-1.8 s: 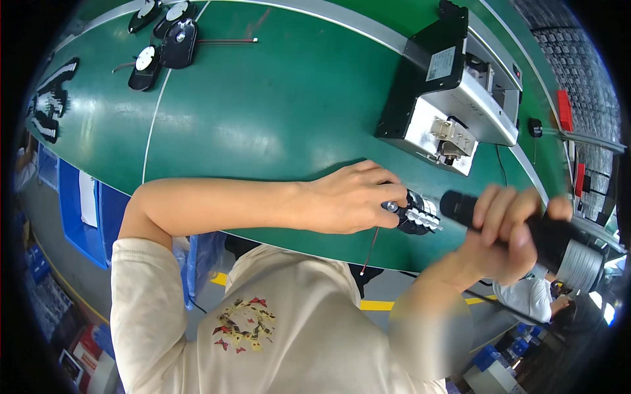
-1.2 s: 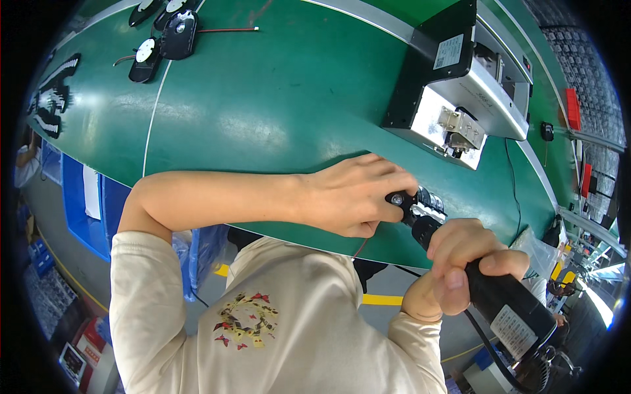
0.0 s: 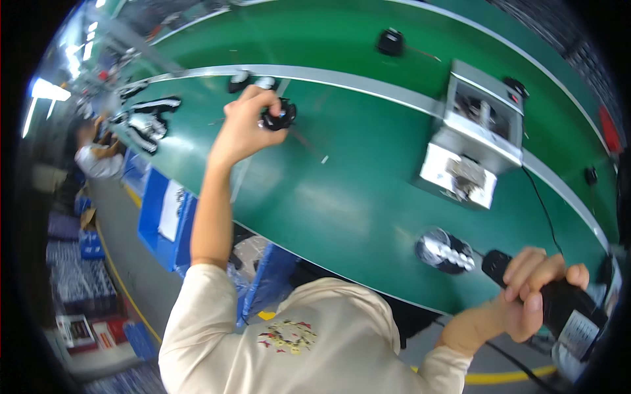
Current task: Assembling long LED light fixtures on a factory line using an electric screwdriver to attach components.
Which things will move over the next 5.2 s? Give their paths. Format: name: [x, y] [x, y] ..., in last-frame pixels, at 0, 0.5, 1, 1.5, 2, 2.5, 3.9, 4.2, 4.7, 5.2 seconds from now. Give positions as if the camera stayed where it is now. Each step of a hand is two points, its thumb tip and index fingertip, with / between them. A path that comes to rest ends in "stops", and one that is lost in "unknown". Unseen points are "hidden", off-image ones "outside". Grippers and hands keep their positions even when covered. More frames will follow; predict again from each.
black electric screwdriver: [552, 298] [552, 283] [555, 280] [543, 178] [510, 243] [498, 254] [486, 277] [539, 298] [541, 299] [544, 302]
black blower fan with wire: [277, 114] [421, 242] [430, 244] [422, 241] [425, 242] [424, 241] [421, 238] [376, 221] [434, 67] [434, 67]
black blower fan with wire: [238, 123] [238, 123] [238, 123] [238, 123] [238, 123] [238, 123] [238, 123] [238, 123] [238, 123] [345, 146]
black blower fan with wire: [264, 85] [264, 85] [264, 85] [264, 85] [264, 85] [264, 85] [264, 85] [264, 85] [263, 86] [327, 108]
left hand: [280, 131]/[272, 116] [403, 258]/[422, 259] [412, 259]/[428, 258] [413, 263]/[417, 259] [413, 265]/[423, 260] [413, 266]/[419, 262] [406, 262]/[419, 259] [369, 235]/[395, 228] [268, 98]/[260, 82] [339, 136]/[342, 129]
right hand: [530, 298]/[577, 266] [531, 279]/[584, 235] [530, 293]/[584, 240] [527, 163]/[546, 115] [489, 241]/[525, 203] [452, 249]/[491, 221] [449, 276]/[483, 255] [533, 318]/[581, 278] [517, 296]/[566, 265] [514, 297]/[566, 266]

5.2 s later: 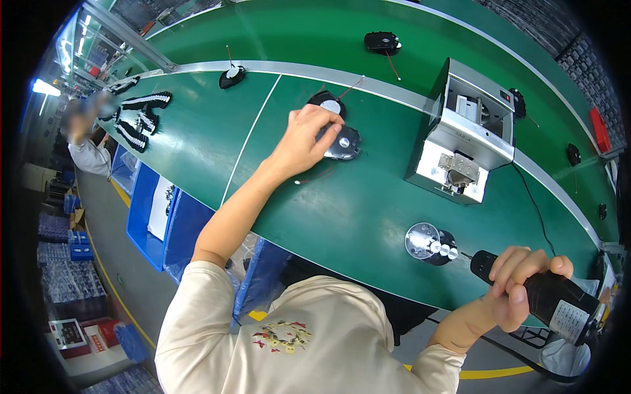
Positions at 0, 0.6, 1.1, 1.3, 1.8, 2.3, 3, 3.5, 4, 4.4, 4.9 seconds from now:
black electric screwdriver: [540, 293] [541, 303] [538, 303] [540, 302] [548, 240] [534, 152] [535, 178] [538, 169] [523, 226] [500, 236] [538, 238]
black blower fan with wire: [342, 143] [371, 212] [417, 240] [419, 242] [421, 243] [416, 243] [419, 244] stops
left hand: [336, 133]/[339, 126] [354, 233]/[366, 219] [401, 258]/[419, 254] [404, 257]/[419, 255] [407, 261]/[414, 257] [400, 257]/[407, 254] stops
right hand: [511, 288]/[560, 257] [511, 298]/[559, 272] [505, 306]/[556, 280] [507, 308]/[556, 282] [548, 250]/[589, 187] [510, 144]/[520, 105] [545, 188]/[560, 127] [546, 165]/[554, 113] [522, 236]/[549, 181] [485, 236]/[520, 197] [560, 248]/[588, 204]

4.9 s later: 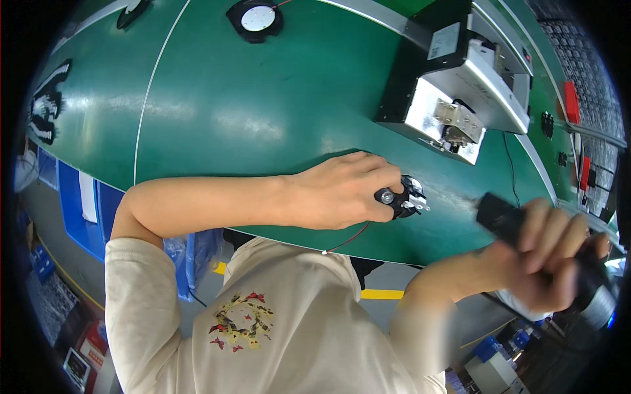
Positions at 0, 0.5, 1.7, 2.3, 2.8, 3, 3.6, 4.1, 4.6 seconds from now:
black electric screwdriver: [547, 251] [587, 244] [513, 249] [563, 175] [502, 270] [488, 289] [531, 301] [512, 252] [518, 259]
black blower fan with wire: [391, 198] [389, 199] [395, 199] [393, 200] [393, 198] [393, 199] [361, 214] outside outside
left hand: [367, 217]/[375, 214] [364, 217]/[374, 214] [370, 220]/[377, 214] [369, 218]/[378, 215] [370, 215]/[380, 214] [370, 220]/[379, 217] [327, 207]/[368, 199] [284, 12]/outside [259, 54]/outside
right hand: [568, 277]/[601, 246] [610, 272]/[599, 272] [472, 231]/[518, 217] [558, 161]/[587, 126] [469, 259]/[527, 241] [448, 272]/[499, 266] [526, 319]/[570, 303] [469, 240]/[507, 211] [478, 245]/[515, 221]

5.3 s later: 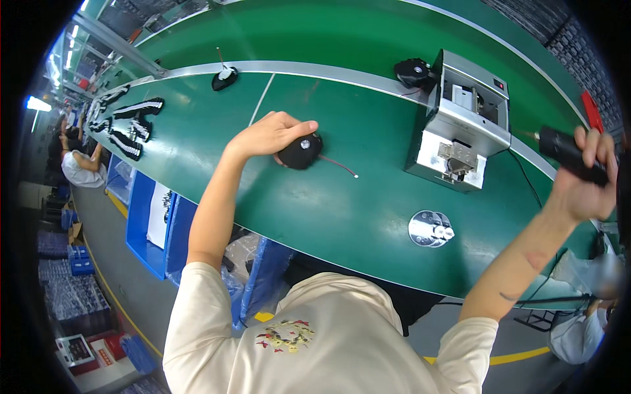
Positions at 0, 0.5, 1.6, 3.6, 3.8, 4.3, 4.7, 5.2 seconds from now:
black electric screwdriver: [584, 161] [572, 243] [544, 185] [487, 204] [466, 210] [454, 228] [542, 240] [546, 179]
black blower fan with wire: [299, 150] [365, 184] [421, 222] [417, 215] [408, 212] [407, 211] [381, 198] [314, 33]
left hand: [315, 125]/[306, 144] [346, 202]/[355, 190] [405, 246]/[413, 240] [411, 246]/[414, 240] [408, 244]/[413, 238] [406, 245]/[415, 241] [360, 222]/[393, 211] [268, 134]/[262, 107]
right hand: [610, 163]/[603, 155] [579, 244]/[601, 195] [553, 188]/[574, 135] [507, 225]/[541, 182] [473, 236]/[511, 207] [444, 256]/[476, 235] [548, 263]/[583, 215] [457, 235]/[514, 219]

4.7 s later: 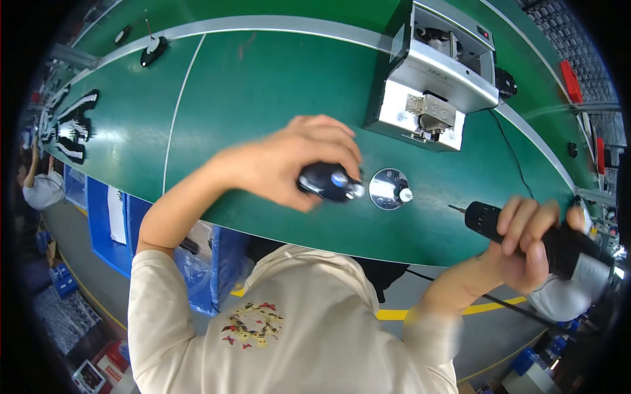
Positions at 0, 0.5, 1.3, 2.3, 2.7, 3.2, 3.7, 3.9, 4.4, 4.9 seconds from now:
black electric screwdriver: [544, 241] [541, 162] stops
black blower fan with wire: [327, 182] outside stops
row of stacked black discs with white hubs: hidden [64, 146] [70, 141] [84, 132] [82, 115] stops
black disc with white hub: hidden hidden [71, 145] [71, 145] [81, 136] [81, 138] [94, 129] [103, 126] [110, 129] [108, 130]
left hand: [311, 195]/[349, 180] [198, 105]/[189, 76] [96, 160]/[94, 157] [79, 145]/[58, 140] [85, 140]/[68, 129] [84, 146]/[67, 127] [104, 142]/[93, 93] [111, 142]/[102, 88] [79, 139]/[63, 132] [84, 127]/[71, 131]
right hand: [540, 255]/[582, 206] [430, 213]/[505, 201] [91, 139]/[94, 111] [161, 117]/[151, 84] [162, 115]/[154, 79] unknown

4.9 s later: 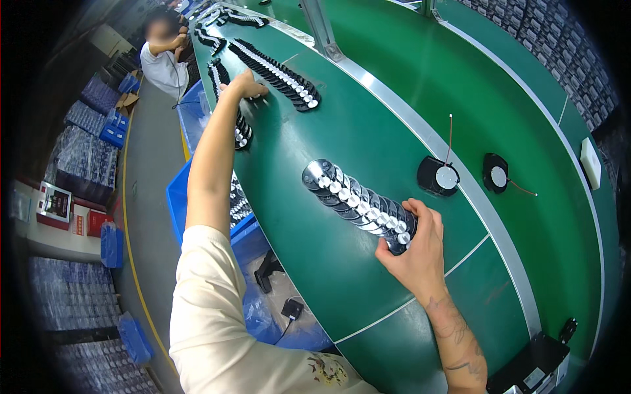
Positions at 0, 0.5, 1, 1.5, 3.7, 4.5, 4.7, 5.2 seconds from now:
black blower fan with wire: [496, 173] [496, 173] [496, 173] [491, 182] [473, 241] stops
row of stacked black discs with white hubs: [362, 205] [357, 198] [379, 216] [420, 294] [439, 375] [447, 383] stops
black disc with white hub: [256, 95] [306, 164] [432, 373] stops
left hand: [266, 92]/[245, 73] [321, 160]/[307, 115] [416, 122]/[404, 80] [508, 228]/[528, 177] [407, 356]/[474, 353] outside/[488, 390] outside/[490, 389] [409, 355]/[478, 347]
right hand: [384, 243]/[410, 203] [384, 234]/[407, 195] [398, 256]/[428, 225] [420, 330]/[455, 309] unknown

